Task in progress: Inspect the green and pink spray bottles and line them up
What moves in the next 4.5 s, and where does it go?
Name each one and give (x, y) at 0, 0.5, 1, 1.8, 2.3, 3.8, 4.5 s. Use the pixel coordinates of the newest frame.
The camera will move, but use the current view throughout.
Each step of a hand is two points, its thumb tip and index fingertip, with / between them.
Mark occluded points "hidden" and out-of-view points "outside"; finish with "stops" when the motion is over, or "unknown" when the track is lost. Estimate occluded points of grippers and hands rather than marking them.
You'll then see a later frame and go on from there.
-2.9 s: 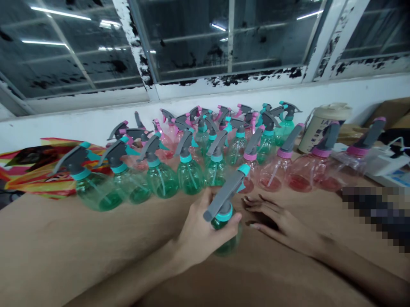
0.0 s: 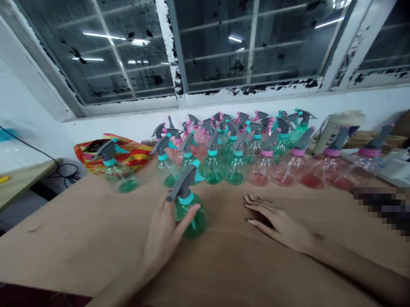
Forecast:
green spray bottle with grey and teal trigger: (189, 207) (231, 206) (232, 205) (233, 204) (234, 206) (222, 190) (221, 189)
left hand: (193, 205)/(185, 194) (245, 209)/(232, 172) unknown
right hand: (253, 223)/(245, 206) (260, 218)/(251, 198) stops

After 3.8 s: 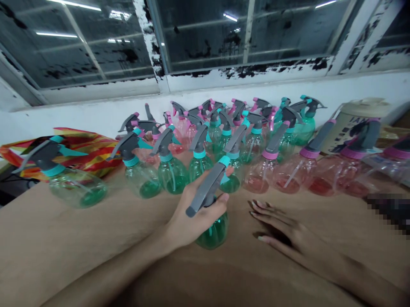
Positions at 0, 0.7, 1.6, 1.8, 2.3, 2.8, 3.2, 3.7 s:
left hand: (226, 195)/(230, 172) (233, 195)/(232, 176) (222, 196)/(226, 191) (220, 199)/(226, 188) (224, 194)/(230, 185) (225, 194)/(230, 187) (224, 196)/(229, 187) (226, 195)/(230, 184)

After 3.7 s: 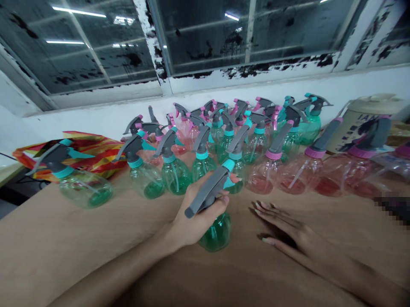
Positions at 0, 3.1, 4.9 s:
green spray bottle with grey and teal trigger: (213, 212) (113, 174) (113, 174)
green spray bottle with grey and teal trigger: (143, 171) (119, 192) (231, 241)
left hand: (229, 196)/(233, 185) (72, 214)/(64, 194) (236, 218)/(246, 199)
right hand: (268, 240)/(256, 209) (120, 192)/(144, 173) (252, 228)/(242, 204)

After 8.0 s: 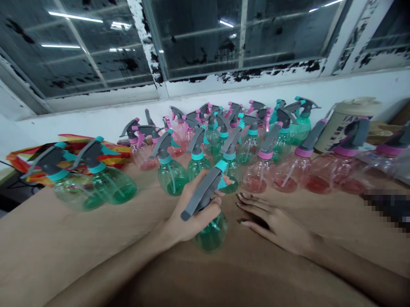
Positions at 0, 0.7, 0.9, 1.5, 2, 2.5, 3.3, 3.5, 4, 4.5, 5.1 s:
green spray bottle with grey and teal trigger: (209, 212) (209, 211) (209, 211) (208, 211) (208, 211) (209, 211) (209, 218) (211, 217) (210, 218) (155, 218) (138, 182)
right hand: (246, 225)/(237, 204) (246, 225)/(237, 204) (247, 225)/(237, 204) (247, 226)/(237, 204) (247, 225)/(237, 204) (247, 225)/(238, 204) (247, 225)/(237, 204) (248, 225)/(237, 204) (247, 226)/(237, 204) (244, 227)/(236, 208) (190, 198)/(194, 186)

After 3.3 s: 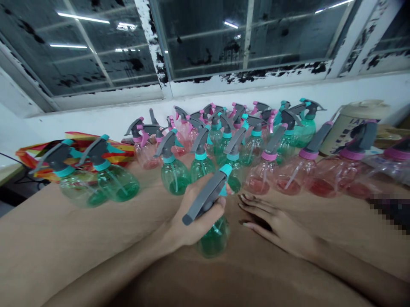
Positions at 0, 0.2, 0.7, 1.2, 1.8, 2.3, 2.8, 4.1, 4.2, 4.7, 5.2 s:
green spray bottle with grey and teal trigger: (212, 217) (213, 216) (213, 217) (159, 216) (143, 180) (142, 175) (143, 170) stops
green spray bottle with grey and teal trigger: (174, 167) (174, 167) (174, 167) (174, 167) (174, 167) (174, 167) (173, 173) (209, 242) (211, 241) (213, 235) (213, 233)
left hand: (223, 199)/(232, 194) (227, 200)/(231, 184) (225, 207)/(217, 202) (159, 211)/(159, 197) (140, 175)/(138, 171) (140, 170)/(138, 159) (105, 214)/(96, 193) (224, 213)/(231, 190) (225, 211)/(233, 191) (227, 209)/(233, 201) unknown
right hand: (250, 226)/(239, 204) (250, 226)/(239, 204) (249, 226)/(239, 204) (247, 227)/(239, 208) (193, 197)/(197, 185) (169, 180)/(181, 162) (164, 180)/(180, 163) (258, 235)/(249, 203) (258, 232)/(248, 202) (259, 226)/(248, 210) (263, 223)/(251, 204)

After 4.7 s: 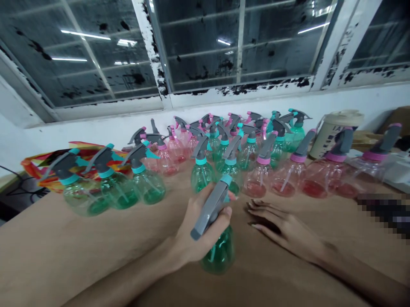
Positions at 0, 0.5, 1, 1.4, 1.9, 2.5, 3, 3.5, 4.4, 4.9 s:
green spray bottle with grey and teal trigger: (216, 234) (216, 233) (216, 232) (215, 233) (216, 230) (216, 229) (214, 232) (216, 229) (215, 227) (214, 225)

